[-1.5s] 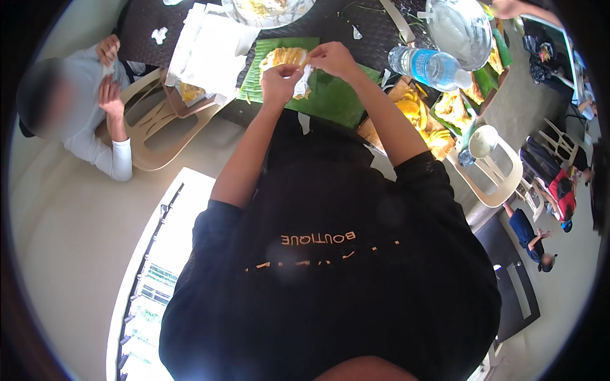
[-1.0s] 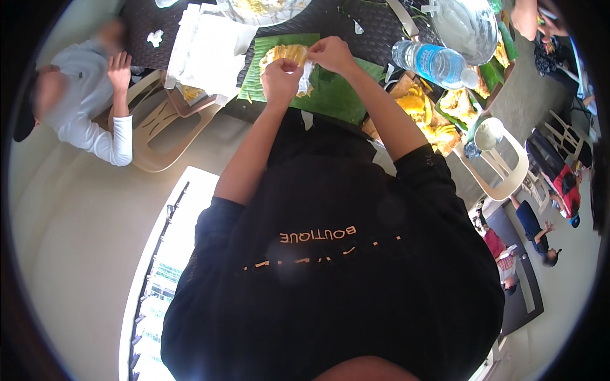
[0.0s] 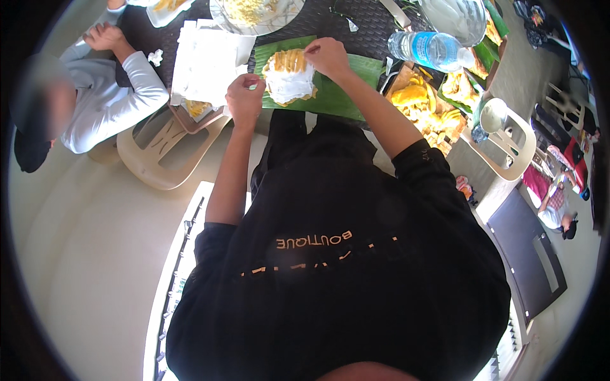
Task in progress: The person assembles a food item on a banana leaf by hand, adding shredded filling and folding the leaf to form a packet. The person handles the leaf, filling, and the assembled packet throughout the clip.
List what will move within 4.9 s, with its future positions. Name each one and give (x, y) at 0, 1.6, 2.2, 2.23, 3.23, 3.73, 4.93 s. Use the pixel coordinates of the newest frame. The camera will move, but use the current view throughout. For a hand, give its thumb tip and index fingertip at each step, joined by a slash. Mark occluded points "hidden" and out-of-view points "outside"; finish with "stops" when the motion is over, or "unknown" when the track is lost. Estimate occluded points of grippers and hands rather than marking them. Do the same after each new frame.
banana slice: hidden hidden hidden hidden (386, 118) (372, 118) (278, 57)
banana slice: hidden hidden hidden hidden hidden (414, 106) (343, 110)
left hand: (262, 81)/(256, 80) (415, 105)/(416, 100) (411, 103)/(411, 101) (412, 102)/(412, 100) (390, 121)/(383, 114) (373, 121)/(370, 112) (278, 57)/(277, 52)
right hand: (307, 55)/(306, 52) (425, 120)/(426, 110) (432, 121)/(433, 113) (433, 122)/(434, 113) (410, 107)/(415, 101) (414, 108)/(414, 104) (344, 112)/(347, 109)

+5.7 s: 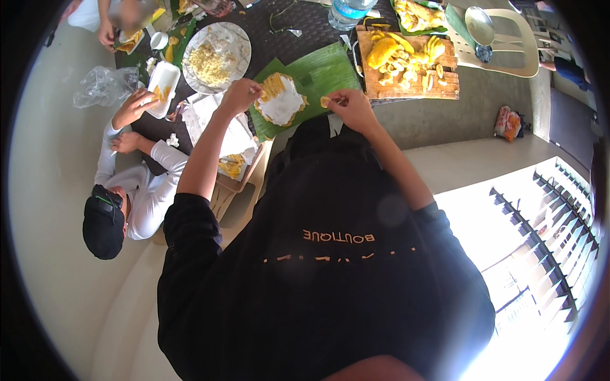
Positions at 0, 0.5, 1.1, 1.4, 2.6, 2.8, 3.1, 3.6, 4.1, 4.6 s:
banana slice: (325, 101) (320, 102) (318, 100) (316, 102) (340, 85) (358, 82) (373, 78) (374, 71) (359, 76) (318, 93)
left hand: (261, 93)/(259, 90) (263, 93)/(262, 89) (262, 93)/(260, 88) (263, 95)/(261, 88) (334, 87)/(331, 83) (352, 82)/(348, 79) (368, 80)/(362, 76) (374, 76)/(366, 71) (356, 80)/(350, 77) (259, 96)/(256, 93)
right hand: (327, 103)/(329, 100) (321, 103)/(325, 100) (320, 102)/(324, 99) (319, 103)/(322, 100) (344, 92)/(344, 90) (364, 87)/(361, 87) (377, 82)/(373, 81) (375, 77)/(369, 74) (360, 78)/(353, 75) (323, 94)/(318, 89)

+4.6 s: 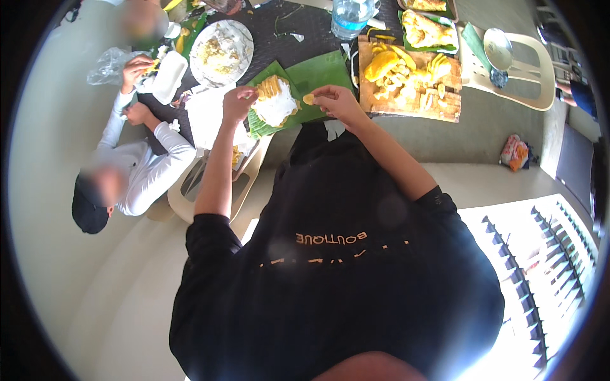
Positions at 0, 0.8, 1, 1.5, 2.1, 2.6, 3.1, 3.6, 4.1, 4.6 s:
banana slice: (309, 99) (289, 105) (284, 98) (280, 87) (279, 86) hidden hidden hidden hidden hidden
banana slice: hidden hidden hidden hidden hidden hidden (377, 90) (337, 100) (314, 113) (276, 104)
left hand: (257, 94)/(255, 91) (268, 89)/(268, 85) (269, 89)/(269, 85) (262, 88)/(262, 84) (257, 95)/(257, 91) (353, 99)/(352, 94) (378, 96)/(375, 90) (345, 101)/(335, 95) (317, 110)/(313, 110) (279, 107)/(275, 101)
right hand: (314, 100)/(312, 95) (291, 108)/(293, 103) (286, 101)/(290, 95) (282, 90)/(284, 85) (285, 88)/(287, 86) (392, 101)/(396, 98) (404, 107)/(403, 99) (386, 97)/(383, 93) (384, 98)/(378, 94) (388, 98)/(388, 98)

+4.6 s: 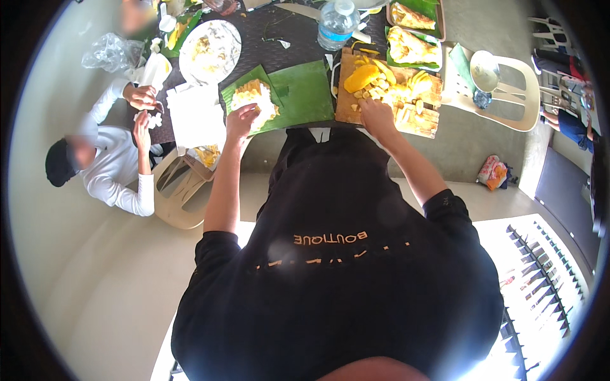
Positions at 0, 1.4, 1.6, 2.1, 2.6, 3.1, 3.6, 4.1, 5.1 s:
banana slice: (256, 108) (238, 100) (240, 99) (240, 97) (244, 94) (243, 87) (256, 87) stops
left hand: (259, 111)/(256, 105) (238, 104)/(236, 97) (241, 104)/(240, 96) (237, 101)/(237, 96) (244, 96)/(244, 89) (239, 90)/(242, 84) (247, 87)/(252, 85) (254, 85)/(256, 82) (252, 82)/(255, 78)

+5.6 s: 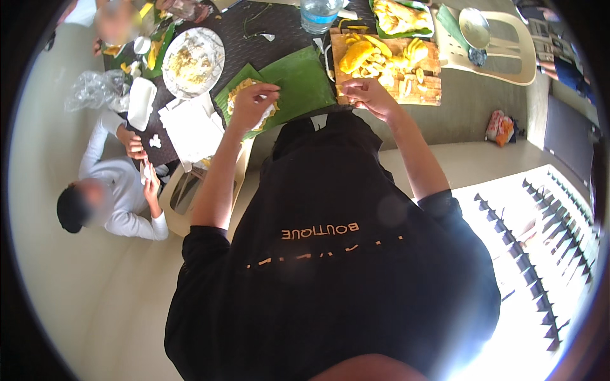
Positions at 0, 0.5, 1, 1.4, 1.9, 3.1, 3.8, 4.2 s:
banana slice: (342, 90) (254, 80) (248, 86) (250, 87) (248, 87) (252, 85) hidden hidden
left hand: (273, 95)/(274, 89) (249, 136)/(250, 133) (245, 152)/(246, 147) (240, 150)/(240, 145) (238, 149)/(238, 145) (242, 89)/(245, 85) (242, 98)/(242, 98) (318, 99)/(320, 94)
right hand: (342, 91)/(338, 90) (256, 83)/(256, 79) (249, 86)/(249, 82) (251, 84)/(250, 83) (247, 83)/(249, 82) (259, 87)/(256, 82) (284, 85)/(287, 80) (363, 94)/(365, 88)

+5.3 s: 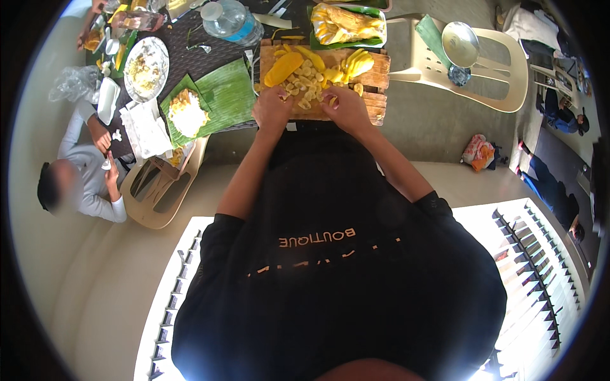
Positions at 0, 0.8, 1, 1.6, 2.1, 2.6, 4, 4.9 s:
banana slice: (285, 94) (286, 97) (292, 97) (251, 97) (191, 89) (189, 93) (187, 94) hidden
banana slice: (331, 100) (331, 100) (328, 98) (305, 96) (233, 116) (199, 102) (195, 95) hidden
left hand: (290, 98)/(282, 96) (292, 97)/(283, 95) (291, 100)/(286, 96) (247, 98)/(245, 92) (190, 92)/(191, 88) (190, 91)/(192, 88) (185, 80)/(189, 76) (184, 114)/(186, 112)
right hand: (324, 105)/(325, 97) (324, 103)/(325, 95) (322, 102)/(324, 93) (296, 100)/(299, 90) (226, 118)/(233, 110) (199, 109)/(203, 103) (217, 105)/(224, 98) (213, 106)/(218, 99)

